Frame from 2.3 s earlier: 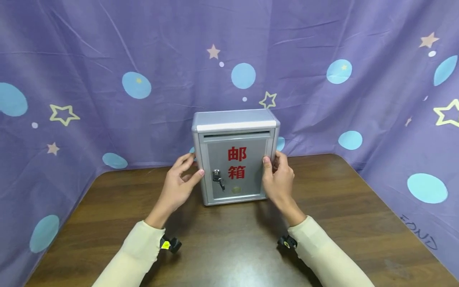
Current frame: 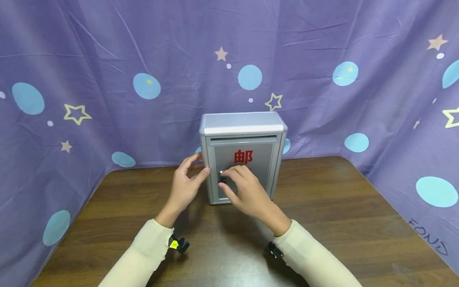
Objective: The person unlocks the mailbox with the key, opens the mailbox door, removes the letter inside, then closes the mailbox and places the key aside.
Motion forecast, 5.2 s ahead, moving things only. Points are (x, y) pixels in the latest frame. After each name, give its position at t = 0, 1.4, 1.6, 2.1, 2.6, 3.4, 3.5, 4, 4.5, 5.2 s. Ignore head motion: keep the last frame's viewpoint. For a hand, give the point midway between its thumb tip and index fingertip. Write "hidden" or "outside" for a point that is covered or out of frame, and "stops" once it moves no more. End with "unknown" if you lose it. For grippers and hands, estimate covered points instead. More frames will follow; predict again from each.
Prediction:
bunch of black-headed keys: (223, 181) (223, 180) (222, 180) (222, 181) (221, 182) (223, 183) (223, 184) (226, 191) (235, 201) (260, 214)
right hand: (216, 180) (214, 180) (215, 181) (216, 181) (216, 181) (218, 184) (218, 185) (222, 192) (232, 201) (255, 212)

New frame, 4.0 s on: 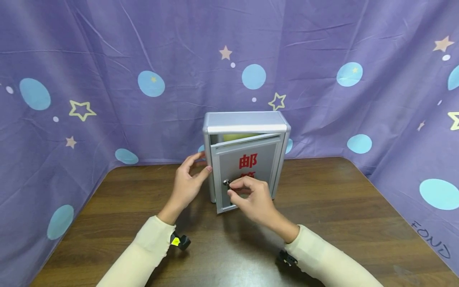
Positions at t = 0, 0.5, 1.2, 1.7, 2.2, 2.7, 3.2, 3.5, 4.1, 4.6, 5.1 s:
bunch of black-headed keys: (229, 189) (238, 198) (261, 212) (274, 216) (294, 218) (314, 218) (325, 215) stops
left hand: (204, 160) (204, 160) (205, 160) (205, 160) (205, 161) (205, 160) (205, 160) (205, 160) (201, 160) (227, 173) (234, 167)
right hand: (225, 190) (234, 200) (257, 211) (272, 213) (288, 212) (306, 208) (311, 202) (310, 202) (307, 202) (308, 202) (306, 198)

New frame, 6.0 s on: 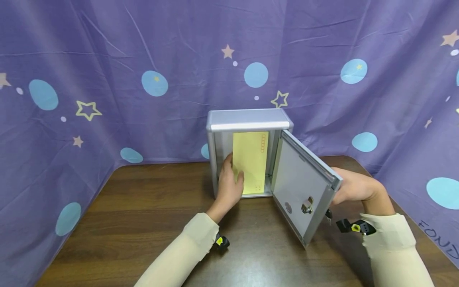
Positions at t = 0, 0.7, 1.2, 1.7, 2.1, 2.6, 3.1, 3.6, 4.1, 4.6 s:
yellow envelope: (250, 163) (253, 164) (247, 167) (237, 175) (218, 169) (173, 153) (171, 160) (176, 176) (172, 192) (173, 198)
left hand: (231, 162) (235, 165) (233, 162) (221, 169) (196, 164) (149, 151) (151, 156) (160, 169) (153, 187) (152, 195)

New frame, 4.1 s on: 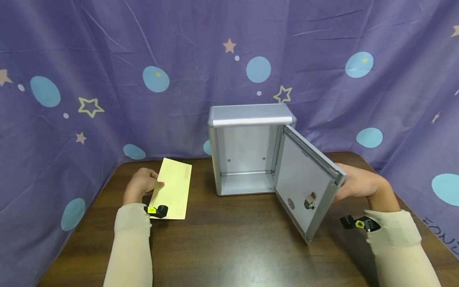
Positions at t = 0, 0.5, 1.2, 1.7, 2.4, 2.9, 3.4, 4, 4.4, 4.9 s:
bunch of black-headed keys: hidden hidden hidden hidden (321, 210) (313, 210) (297, 210) (270, 207) (256, 201) (242, 191)
yellow envelope: (172, 189) (173, 195) (162, 191) stops
left hand: (155, 184) (155, 192) (171, 168) (191, 157) (199, 147) (204, 147) stops
right hand: (311, 190) (311, 191) (311, 189) (310, 193) (312, 200) (307, 203) (294, 207) (267, 204) (252, 199) (237, 188)

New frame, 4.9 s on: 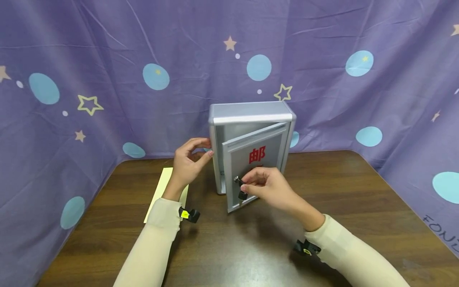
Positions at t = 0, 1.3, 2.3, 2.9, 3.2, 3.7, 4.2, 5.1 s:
bunch of black-headed keys: (242, 189) (229, 173) (229, 165) (228, 165) (228, 165) (229, 165) (231, 169) (248, 196)
right hand: (237, 186) (224, 169) (224, 171) (222, 169) (222, 168) (222, 168) (226, 174) (242, 194)

